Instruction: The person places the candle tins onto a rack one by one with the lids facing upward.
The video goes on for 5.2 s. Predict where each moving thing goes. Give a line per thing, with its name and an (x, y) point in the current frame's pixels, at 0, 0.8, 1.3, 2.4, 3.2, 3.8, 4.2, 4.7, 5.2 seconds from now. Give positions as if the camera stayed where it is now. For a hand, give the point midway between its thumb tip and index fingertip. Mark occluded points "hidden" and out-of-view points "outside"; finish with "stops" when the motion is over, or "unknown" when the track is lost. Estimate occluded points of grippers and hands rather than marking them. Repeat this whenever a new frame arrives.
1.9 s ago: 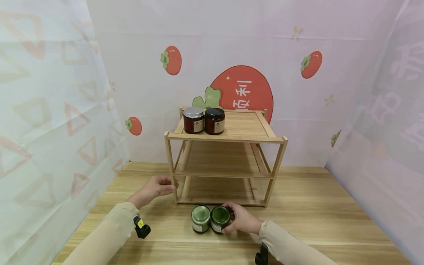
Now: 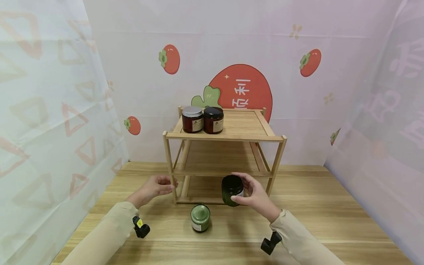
dark green candle jar: (233, 190) (234, 184) (237, 171) (241, 124) (240, 113) (236, 116) (235, 120) stops
right hand: (232, 186) (235, 181) (238, 169) (243, 119) (241, 107) (238, 110) (237, 114) stops

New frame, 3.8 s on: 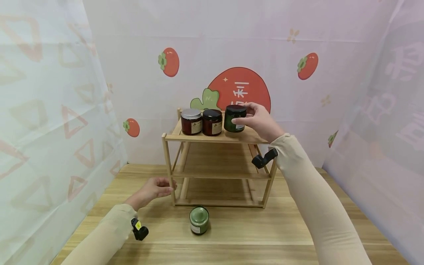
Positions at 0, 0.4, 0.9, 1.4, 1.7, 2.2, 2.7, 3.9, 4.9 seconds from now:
right hand: (237, 112) (236, 116) (235, 117) (236, 118) (234, 116) (237, 109) (245, 108) (226, 162) (207, 204)

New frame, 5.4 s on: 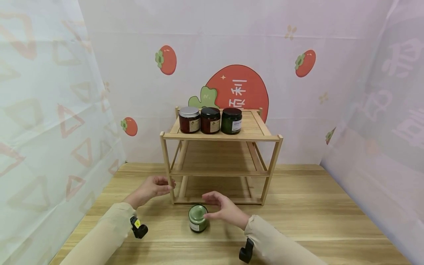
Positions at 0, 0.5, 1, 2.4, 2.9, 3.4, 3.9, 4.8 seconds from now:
light green candle jar: (198, 218) (198, 218) (198, 218) (198, 218) (199, 218) (204, 206) (216, 184) (220, 188)
right hand: (202, 208) (200, 214) (199, 216) (197, 221) (198, 221) (204, 208) (214, 185) (218, 183)

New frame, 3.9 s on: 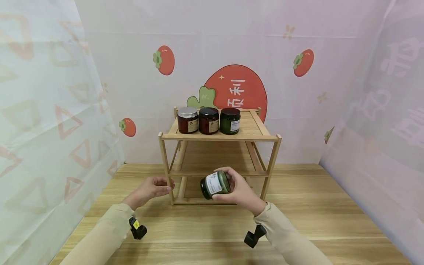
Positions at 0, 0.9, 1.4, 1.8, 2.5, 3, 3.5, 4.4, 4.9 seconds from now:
light green candle jar: (215, 185) (219, 188) (221, 186) (224, 182) (236, 170) (250, 156) (258, 135) (256, 109) (254, 116)
right hand: (213, 186) (217, 184) (220, 183) (224, 178) (238, 166) (252, 152) (261, 128) (259, 103) (256, 111)

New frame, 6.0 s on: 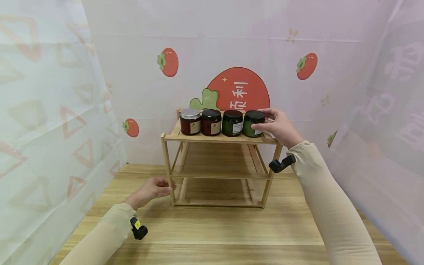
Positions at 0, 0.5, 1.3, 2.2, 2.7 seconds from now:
right hand: (256, 119) (255, 119) (255, 119) (262, 114) (272, 116)

